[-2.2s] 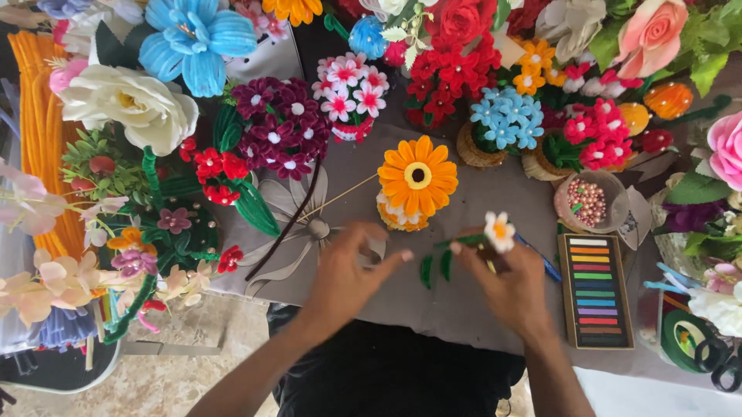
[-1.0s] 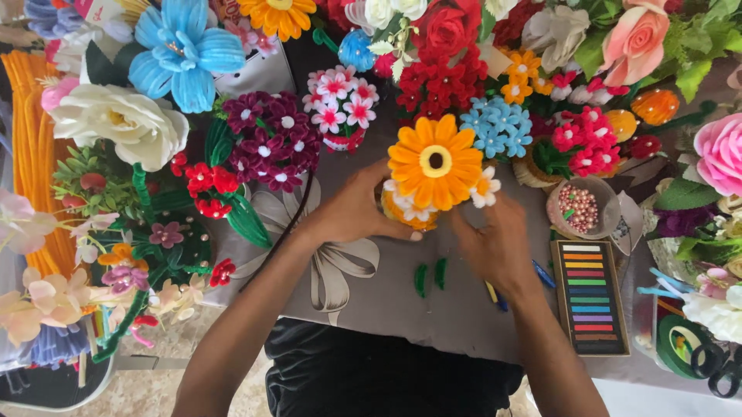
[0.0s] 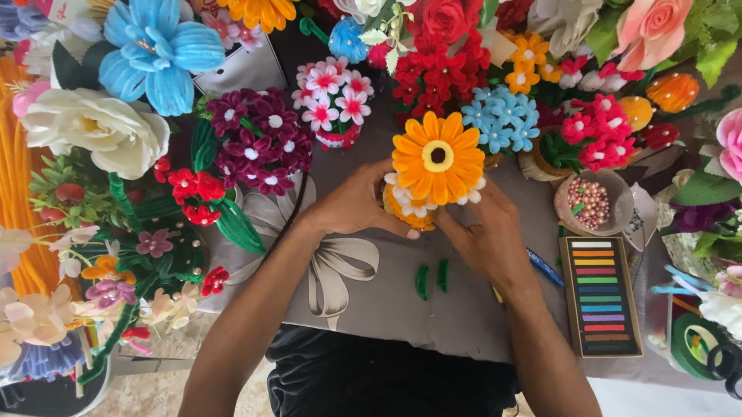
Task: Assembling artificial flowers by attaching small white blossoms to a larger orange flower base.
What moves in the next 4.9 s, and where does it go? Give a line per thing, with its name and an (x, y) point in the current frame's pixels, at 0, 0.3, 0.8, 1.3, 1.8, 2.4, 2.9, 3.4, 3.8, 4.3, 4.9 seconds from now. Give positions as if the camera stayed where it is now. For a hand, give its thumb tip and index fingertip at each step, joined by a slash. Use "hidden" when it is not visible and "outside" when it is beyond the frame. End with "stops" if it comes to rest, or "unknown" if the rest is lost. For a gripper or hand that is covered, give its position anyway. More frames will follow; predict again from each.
small white blossom with green stem: (471, 191) (471, 191) (470, 191) (471, 191) (470, 192) (468, 194) (472, 194) (471, 194) (468, 196) (466, 197) (458, 201)
right hand: (435, 205)/(443, 174) (437, 203)/(440, 177) (435, 204)/(438, 178) (435, 204)/(439, 178) (432, 206)/(437, 177) (432, 207)/(435, 184) stops

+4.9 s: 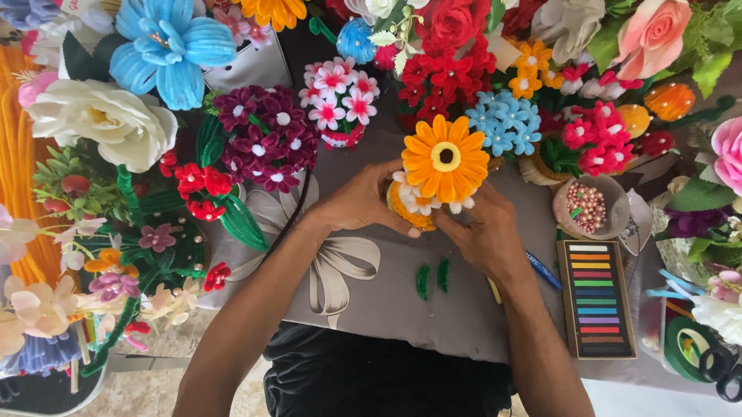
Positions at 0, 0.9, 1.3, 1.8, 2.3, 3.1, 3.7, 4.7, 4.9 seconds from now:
right hand: (434, 208)/(436, 185) (439, 204)/(440, 183) (438, 205)/(440, 184) (436, 204)/(438, 186) (436, 207)/(437, 191) (437, 212)/(438, 192) (443, 216)/(446, 198) (433, 216)/(441, 212) (430, 216)/(439, 209)

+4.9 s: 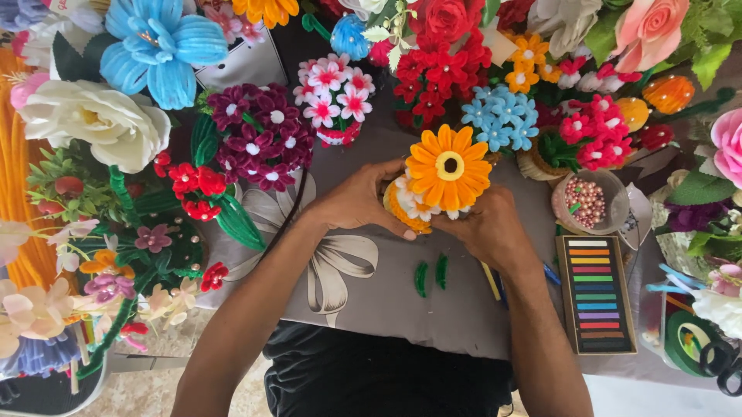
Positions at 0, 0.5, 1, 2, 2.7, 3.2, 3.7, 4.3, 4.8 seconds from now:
small white blossom with green stem: (457, 211) (454, 208) (442, 204) hidden hidden hidden hidden hidden hidden
right hand: (427, 213)/(436, 206) (423, 209)/(438, 208) (433, 214)/(434, 195) (428, 209)/(429, 187) (422, 206)/(431, 196) (423, 208)/(429, 191) (430, 209)/(427, 183) (426, 208)/(423, 186) (425, 206)/(425, 192)

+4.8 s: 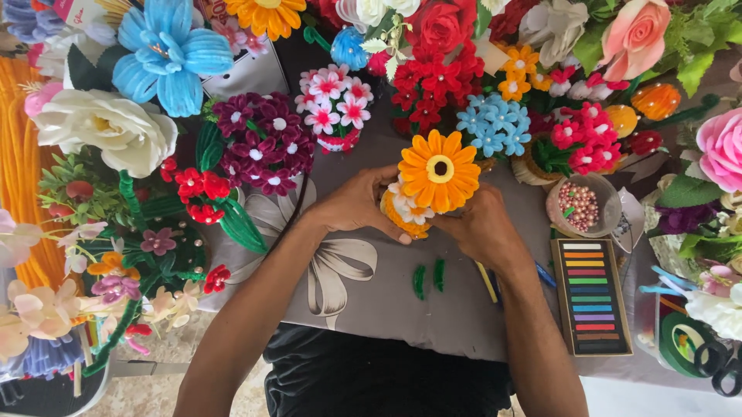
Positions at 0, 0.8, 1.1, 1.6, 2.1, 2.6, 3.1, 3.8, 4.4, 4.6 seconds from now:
left hand: (409, 244)/(425, 178) (415, 243)/(428, 177) (423, 239)/(427, 174) (419, 212)/(423, 180) (422, 199)/(421, 190) (416, 195)/(415, 190) (416, 198)/(412, 194) (412, 201)/(405, 198) (420, 200)/(413, 191) (420, 200)/(415, 191)
right hand: (422, 209)/(422, 196) (424, 231)/(424, 188) (426, 227)/(428, 187) (430, 225)/(435, 182) (442, 201)/(442, 173) (445, 200)/(443, 179) stops

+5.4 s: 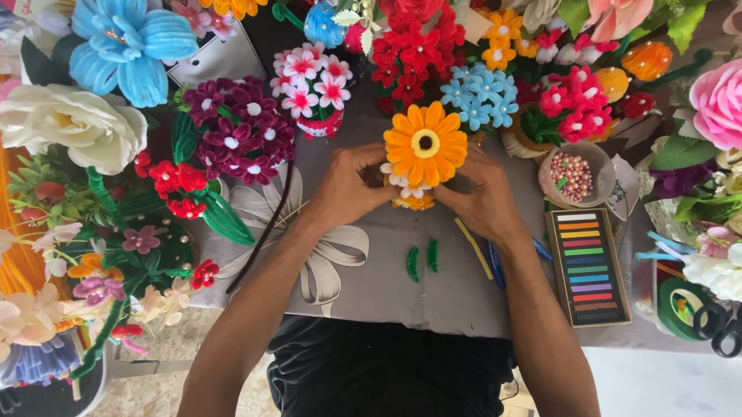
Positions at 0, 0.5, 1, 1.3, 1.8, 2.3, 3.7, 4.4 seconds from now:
left hand: (408, 188)/(408, 169) (425, 220)/(418, 159) (408, 222)/(416, 159) (412, 220)/(418, 167) (413, 217)/(418, 159) stops

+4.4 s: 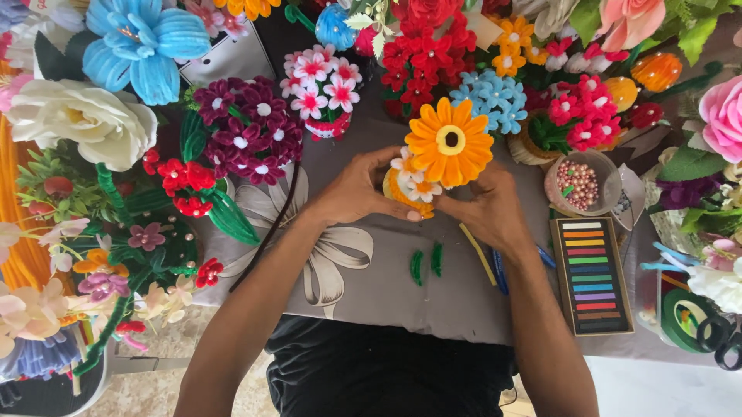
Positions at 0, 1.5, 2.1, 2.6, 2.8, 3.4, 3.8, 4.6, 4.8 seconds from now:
orange flower arrangement in a small pot: (437, 158) (437, 156) (436, 157) (425, 145) (430, 149) (441, 138) (432, 141) (423, 162) (423, 161)
left hand: (419, 223)/(425, 158) (417, 219)/(423, 154) (416, 220)/(423, 154) (414, 211)/(416, 144) (417, 211)/(417, 142) (415, 191)/(412, 130) (408, 177)/(406, 161) (408, 188)/(399, 185) (414, 188)/(400, 189)
right hand: (430, 190)/(431, 160) (430, 192)/(432, 168) (430, 190)/(431, 159) (426, 213)/(436, 144) (419, 216)/(430, 149) (414, 208)/(435, 140) (412, 208)/(429, 143) (410, 219)/(422, 150) (410, 216)/(420, 154)

